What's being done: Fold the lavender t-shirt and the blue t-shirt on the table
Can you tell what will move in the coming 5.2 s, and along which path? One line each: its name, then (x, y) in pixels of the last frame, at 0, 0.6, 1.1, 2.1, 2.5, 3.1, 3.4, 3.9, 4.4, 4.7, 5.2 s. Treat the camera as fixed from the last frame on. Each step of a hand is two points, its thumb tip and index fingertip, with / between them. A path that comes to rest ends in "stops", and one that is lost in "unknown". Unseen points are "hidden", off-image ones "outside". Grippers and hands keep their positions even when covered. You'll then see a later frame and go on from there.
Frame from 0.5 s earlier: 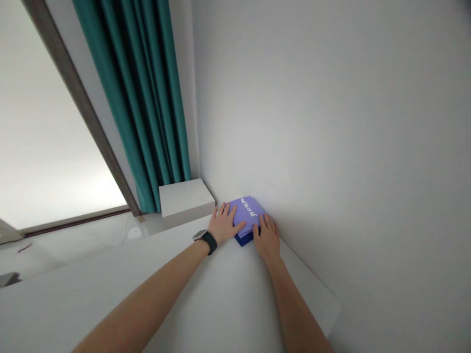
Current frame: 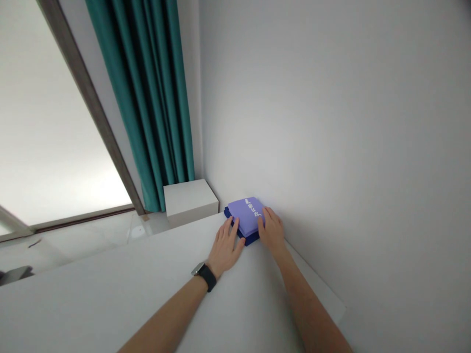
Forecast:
left hand: (244, 240)/(240, 220) (248, 250)/(251, 231) (234, 224)/(238, 209) (244, 239)/(244, 221) (242, 245)/(245, 229) (223, 247)/(226, 246) (201, 255)/(203, 256) (112, 312)/(120, 312) outside outside outside
right hand: (261, 217)/(261, 208) (241, 207)/(241, 200) (241, 225)/(240, 211) (279, 229)/(276, 221) (278, 228)/(277, 220) (254, 246)/(250, 241) (221, 251)/(215, 249) (149, 282)/(145, 280) (103, 327)/(91, 321) (94, 331)/(83, 334) (90, 333)/(84, 335)

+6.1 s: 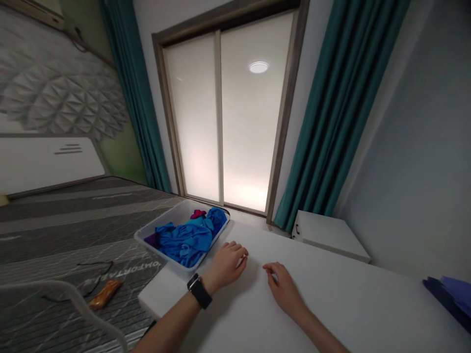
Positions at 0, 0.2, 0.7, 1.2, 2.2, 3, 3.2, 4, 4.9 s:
blue t-shirt with white logo: (181, 242) (181, 242) (185, 241) (192, 241) (203, 235) (207, 237) (237, 247) (243, 251) (278, 295)
light blue patterned jersey: (199, 224) (199, 224) (199, 224) (199, 224) (199, 224) (199, 224) (199, 224) (201, 242) (199, 243)
left hand: (244, 258)/(248, 260) (210, 250)/(213, 252) (180, 247)/(182, 250) (180, 247)/(182, 239) (181, 248)/(182, 238) (180, 247)/(180, 233) (182, 247)/(184, 237) (184, 243)/(184, 231) (286, 266)/(288, 260)
right hand: (269, 273)/(262, 271) (242, 266)/(235, 264) (198, 243)/(201, 230) (211, 230)/(210, 238) (229, 218)/(223, 218) (227, 223)/(219, 221) (252, 224)/(244, 223) (246, 217)/(240, 212) (299, 282)/(298, 263)

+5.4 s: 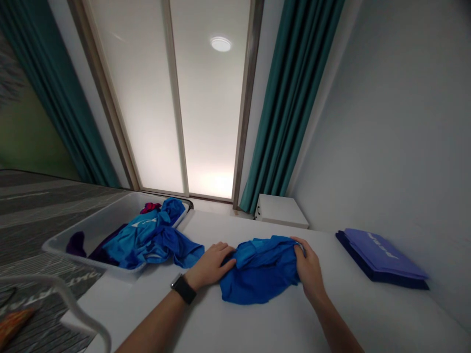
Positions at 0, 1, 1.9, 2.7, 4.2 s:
blue t-shirt with white logo: (262, 269) (261, 267) (260, 267) (259, 269) (247, 270)
left hand: (235, 258)/(237, 254) (220, 257)/(224, 253) (144, 224)/(149, 225) (247, 255)/(245, 255) (223, 231)/(226, 234)
right hand: (293, 245)/(287, 239) (257, 277)/(248, 258) (255, 276)/(248, 259) (258, 274)/(249, 253) (274, 260)/(272, 258)

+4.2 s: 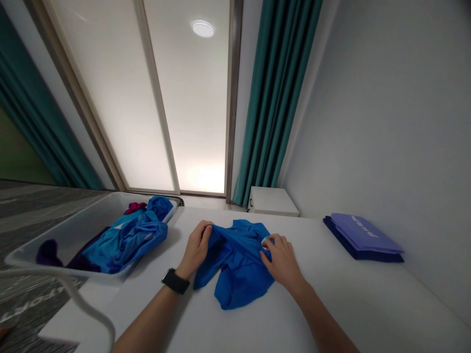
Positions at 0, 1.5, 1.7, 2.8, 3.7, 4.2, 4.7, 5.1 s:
blue t-shirt with white logo: (238, 262) (248, 270) (248, 272) (256, 277) (248, 279) (243, 188) (237, 206) (240, 207)
left hand: (211, 226)/(215, 229) (236, 273)/(255, 272) (235, 280)/(249, 280) (217, 222)/(212, 232) (229, 246)/(227, 244) (217, 169)/(218, 166) (213, 203)/(213, 204) (213, 209)/(214, 202)
right hand: (264, 249)/(262, 248) (260, 264)/(257, 268) (265, 258)/(260, 256) (280, 229)/(271, 231) (253, 260)/(254, 275) (273, 169)/(266, 164) (259, 206)/(253, 210) (271, 208)/(262, 209)

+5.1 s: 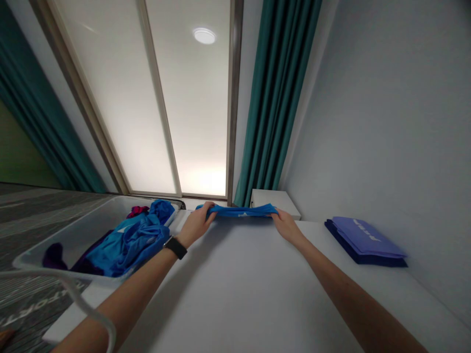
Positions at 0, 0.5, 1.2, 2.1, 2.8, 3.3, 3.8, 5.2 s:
blue t-shirt with white logo: (241, 211) (238, 239) (238, 245) (240, 245) (239, 241) (238, 233) (239, 257) (242, 275)
left hand: (215, 213)/(215, 207) (201, 263)/(211, 259) (203, 275)/(213, 266) (217, 288)/(216, 287) (211, 270)/(212, 270) (211, 258)/(215, 258) (202, 305)/(200, 314) (226, 284)/(228, 259)
right hand: (271, 212)/(263, 213) (280, 271)/(270, 257) (274, 282)/(262, 269) (278, 281)/(273, 282) (272, 271)/(263, 262) (274, 260)/(266, 257) (274, 302)/(269, 301) (254, 289)/(255, 263)

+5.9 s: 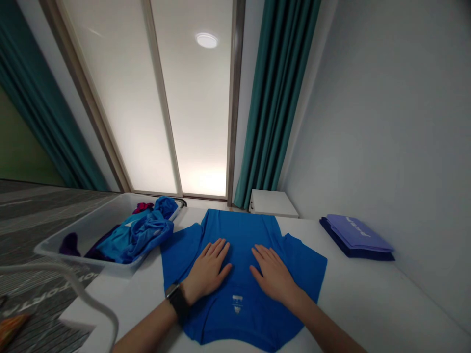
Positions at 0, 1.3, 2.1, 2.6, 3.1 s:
blue t-shirt with white logo: (241, 272) (244, 270) (244, 261) stops
left hand: (230, 265)/(231, 245) (214, 246)/(208, 233) (217, 230)/(215, 220) (213, 224)/(212, 214) (217, 213)/(213, 208)
right hand: (251, 265)/(252, 249) (272, 254)/(274, 241) (241, 238)/(240, 228) (221, 225)/(221, 217) (224, 225)/(226, 216)

